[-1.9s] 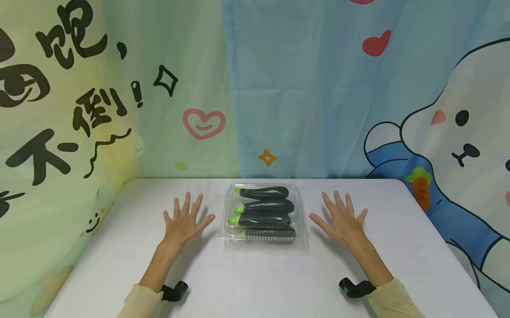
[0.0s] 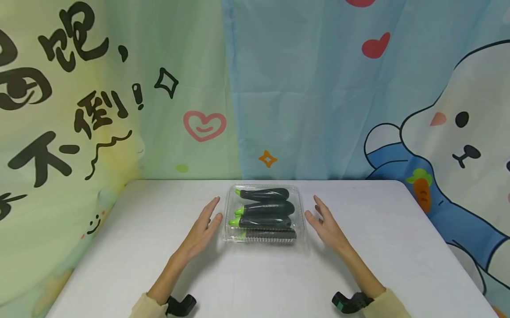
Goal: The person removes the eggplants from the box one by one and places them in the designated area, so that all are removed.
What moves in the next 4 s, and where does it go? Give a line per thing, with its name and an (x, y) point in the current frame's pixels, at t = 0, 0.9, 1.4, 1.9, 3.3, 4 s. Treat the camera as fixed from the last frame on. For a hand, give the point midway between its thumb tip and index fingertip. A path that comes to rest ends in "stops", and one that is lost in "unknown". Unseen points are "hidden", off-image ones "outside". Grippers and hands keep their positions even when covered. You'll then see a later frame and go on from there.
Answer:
left hand: (228, 204) (238, 215) (240, 220) stops
right hand: (316, 202) (300, 221) stops

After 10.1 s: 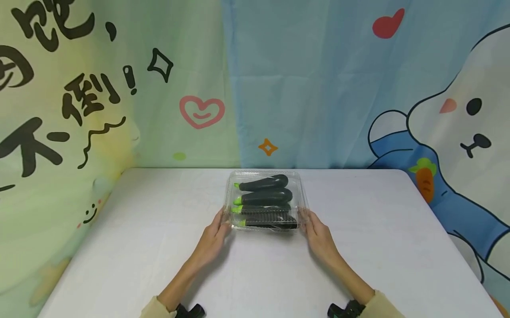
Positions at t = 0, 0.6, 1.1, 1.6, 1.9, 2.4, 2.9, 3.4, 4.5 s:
right hand: (308, 211) (311, 209) (312, 207) (313, 203) (311, 194) (307, 189) stops

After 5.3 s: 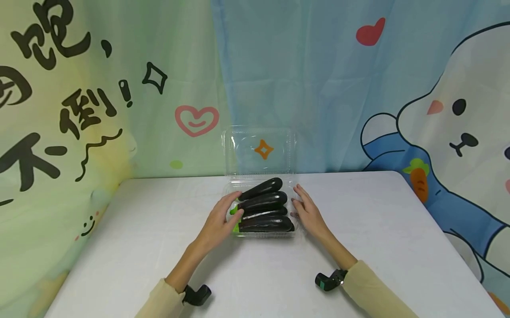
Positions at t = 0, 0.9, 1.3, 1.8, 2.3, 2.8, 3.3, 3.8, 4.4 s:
dark eggplant with green stem: (261, 201) (261, 201) (261, 202) (261, 201) (262, 201) (253, 198) (216, 187) (198, 190) (200, 192)
left hand: (249, 199) (269, 196) (274, 198) (274, 200) (274, 201) (266, 195) (229, 184) (211, 187) (210, 186)

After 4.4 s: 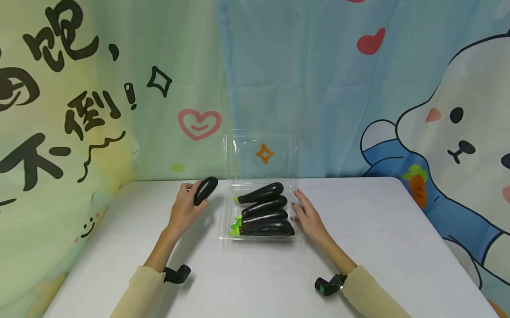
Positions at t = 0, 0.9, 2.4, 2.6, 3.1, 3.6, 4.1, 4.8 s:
dark eggplant with green stem: (202, 194) (202, 193) (195, 186) (193, 187) (195, 187) (197, 185) (197, 186) (198, 189)
left hand: (211, 189) (215, 186) (208, 180) (205, 178) (203, 186) (201, 189) (204, 187) (206, 186)

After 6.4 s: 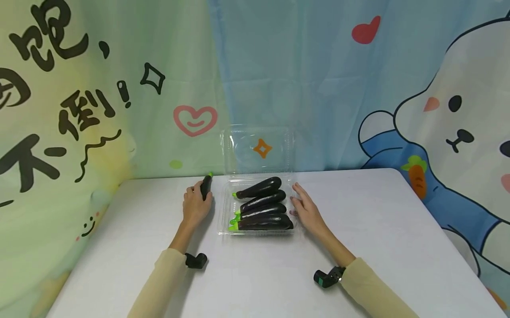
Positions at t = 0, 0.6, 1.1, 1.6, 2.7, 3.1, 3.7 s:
dark eggplant with green stem: (259, 188) (259, 188) (259, 188) (259, 188) (260, 189) (228, 179) (188, 190)
left hand: (214, 186) (225, 179) (251, 188) (261, 185) (272, 190) (243, 178) (202, 187)

